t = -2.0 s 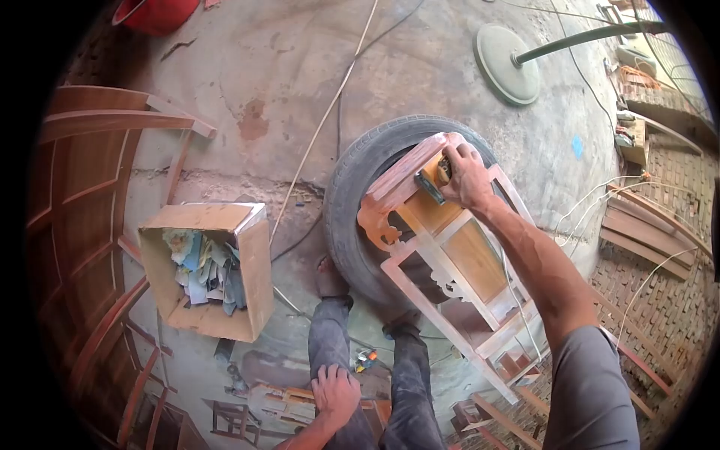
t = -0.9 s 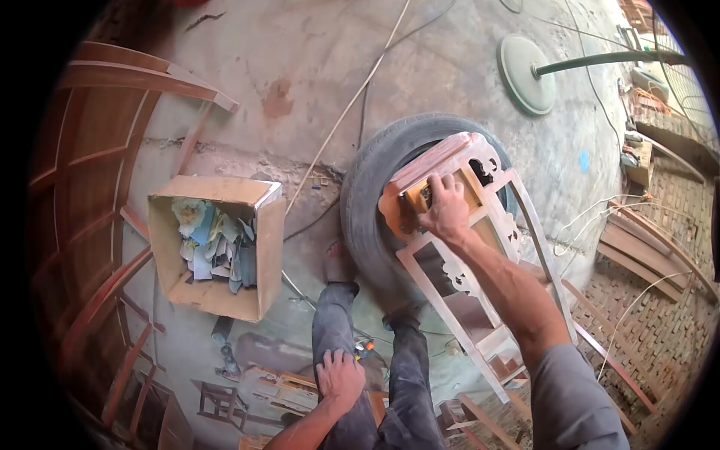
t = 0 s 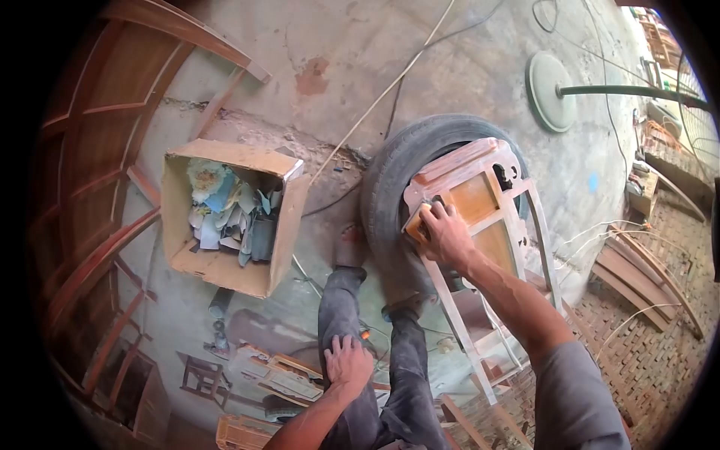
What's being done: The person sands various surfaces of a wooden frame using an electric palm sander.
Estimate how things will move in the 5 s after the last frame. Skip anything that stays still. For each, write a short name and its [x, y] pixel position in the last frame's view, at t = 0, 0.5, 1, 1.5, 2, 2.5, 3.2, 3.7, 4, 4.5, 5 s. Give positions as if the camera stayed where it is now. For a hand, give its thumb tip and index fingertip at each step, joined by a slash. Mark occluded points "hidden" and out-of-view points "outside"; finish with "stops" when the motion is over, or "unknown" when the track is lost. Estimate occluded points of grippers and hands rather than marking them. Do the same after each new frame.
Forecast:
yellow electric palm sander: [421, 223] [419, 229] [423, 237] [427, 243] [443, 244] [450, 235] [435, 219] [434, 206] [440, 207] [428, 221] [435, 220]
left hand: [364, 351]/[356, 347] [364, 354]/[356, 348] [364, 353]/[355, 347] [418, 265]/[399, 242] [442, 254]/[436, 230] [448, 242]/[442, 219] [422, 228]/[430, 195] [420, 217]/[434, 187] [427, 217]/[439, 186] [416, 231]/[422, 198] [423, 232]/[430, 200]
right hand: [426, 244]/[424, 215] [424, 249]/[424, 218] [428, 255]/[430, 226] [422, 258]/[433, 233] [502, 300]/[519, 282] [494, 290]/[514, 279] stops

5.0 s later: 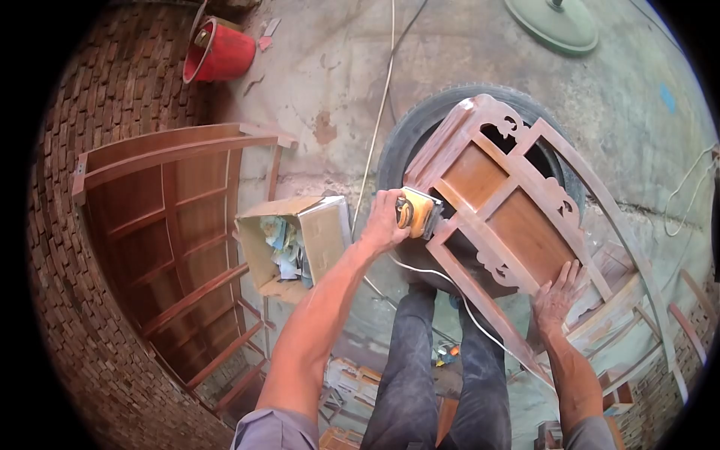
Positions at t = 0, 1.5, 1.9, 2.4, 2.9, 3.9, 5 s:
yellow electric palm sander: [417, 213] [435, 209] [451, 218] [459, 221] [460, 222] [418, 181] [413, 182]
left hand: [408, 228]/[400, 195] [437, 217]/[408, 191] [452, 229]/[428, 201] [460, 232]/[435, 204] [474, 228]/[471, 219] [380, 357]/[375, 350] [381, 356]/[377, 350]

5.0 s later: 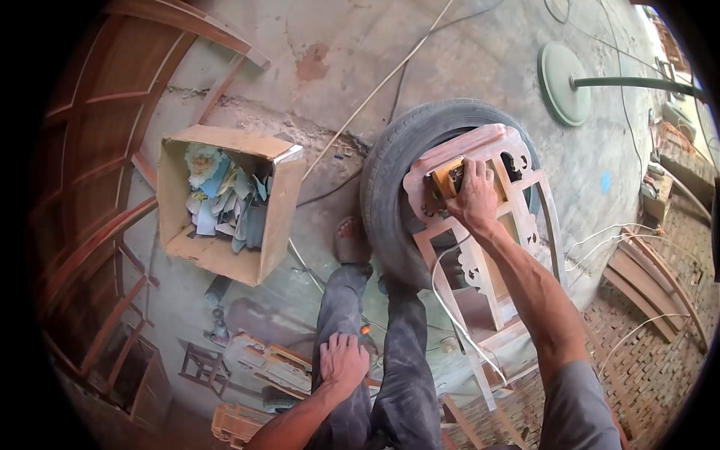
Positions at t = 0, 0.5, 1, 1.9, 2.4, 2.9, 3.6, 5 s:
yellow electric palm sander: [451, 180] [491, 148] [433, 166] [513, 200] [511, 198] [502, 183] [516, 211] [516, 203]
right hand: [452, 195]/[466, 162] [497, 148]/[512, 125] [417, 178]/[425, 150] [514, 208]/[530, 184] [515, 208]/[527, 180] [508, 191]/[520, 163] [520, 222]/[531, 194] [515, 213]/[535, 191]

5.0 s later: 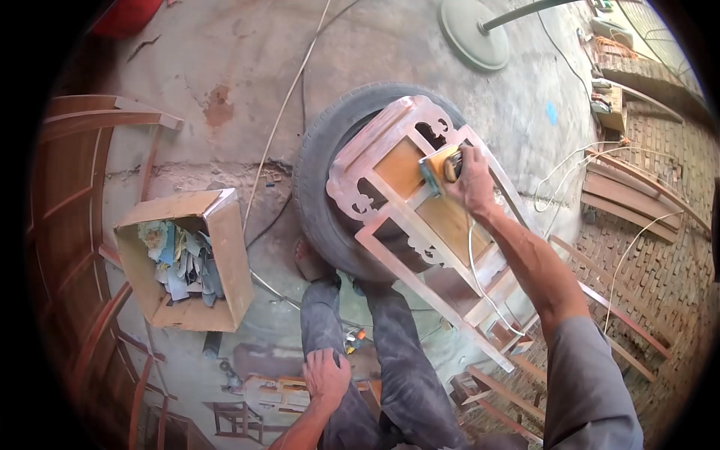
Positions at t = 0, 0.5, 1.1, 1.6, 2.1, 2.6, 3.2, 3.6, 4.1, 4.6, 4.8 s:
yellow electric palm sander: [442, 170] [432, 182] [399, 205] [378, 220] [367, 233] [352, 229] [356, 235] [336, 213] [399, 253] [484, 283] [500, 265]
left hand: [341, 358]/[332, 353] [342, 357]/[333, 353] [342, 357]/[333, 354] [342, 359]/[333, 356] [343, 359]/[334, 357] [343, 359]/[333, 357] [342, 360]/[333, 357] [342, 361]/[332, 356] [347, 347]/[333, 337] [399, 352]/[390, 339] [416, 348]/[407, 336]
right hand: [445, 180]/[458, 151] [435, 192]/[448, 163] [409, 222]/[409, 187] [388, 236]/[386, 206] [381, 251]/[373, 218] [365, 246]/[356, 211] [369, 250]/[359, 217] [343, 232]/[349, 198] [392, 276]/[408, 245] [474, 296]/[495, 281] [492, 280]/[509, 265]

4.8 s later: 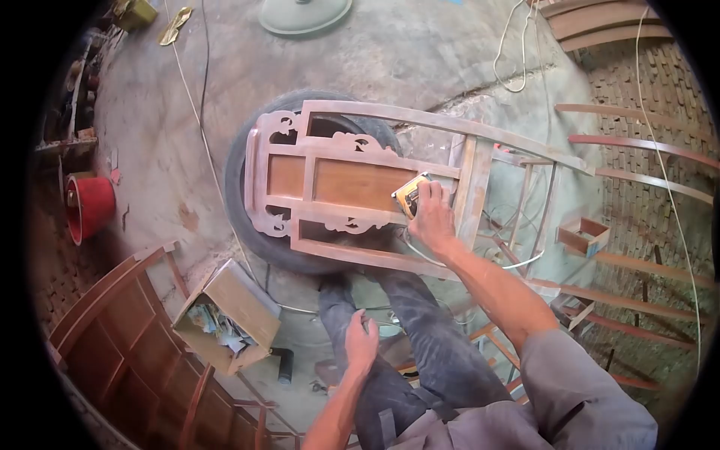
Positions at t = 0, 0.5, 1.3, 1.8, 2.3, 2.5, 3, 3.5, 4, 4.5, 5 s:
yellow electric palm sander: [413, 197] [409, 205] [404, 194] [365, 182] [373, 180] [377, 180] [389, 181] [402, 184] [383, 180] [397, 183] [400, 188]
left hand: [373, 321]/[363, 311] [412, 225]/[400, 220] [419, 196]/[385, 192] [371, 186]/[345, 172] [380, 189]/[354, 172] [382, 188]/[360, 175] [397, 190]/[373, 176] [407, 192]/[390, 178] [390, 190]/[368, 174] [403, 190]/[384, 177] [407, 198]/[386, 183]
right hand: [417, 216]/[421, 190] [412, 223]/[414, 199] [426, 226]/[442, 185] [470, 192]/[477, 195] stops

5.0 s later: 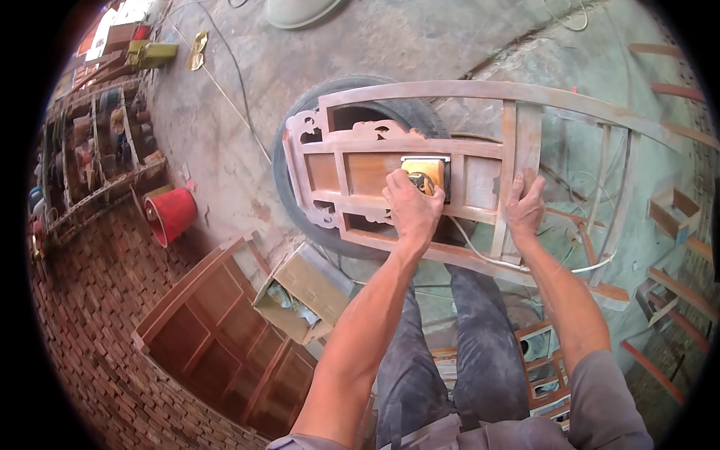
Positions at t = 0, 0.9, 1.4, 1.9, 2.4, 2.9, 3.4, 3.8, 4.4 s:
yellow electric palm sander: [425, 179] [421, 180] [399, 180] [407, 182] [374, 180] [389, 179] [399, 179] [383, 180] [382, 178]
left hand: [435, 190]/[408, 176] [430, 189]/[402, 176] [409, 187]/[381, 177] [420, 186]/[393, 175] [382, 184]/[354, 174] [397, 185]/[372, 177] [410, 185]/[382, 175] [392, 183]/[366, 176] [391, 181]/[364, 172]

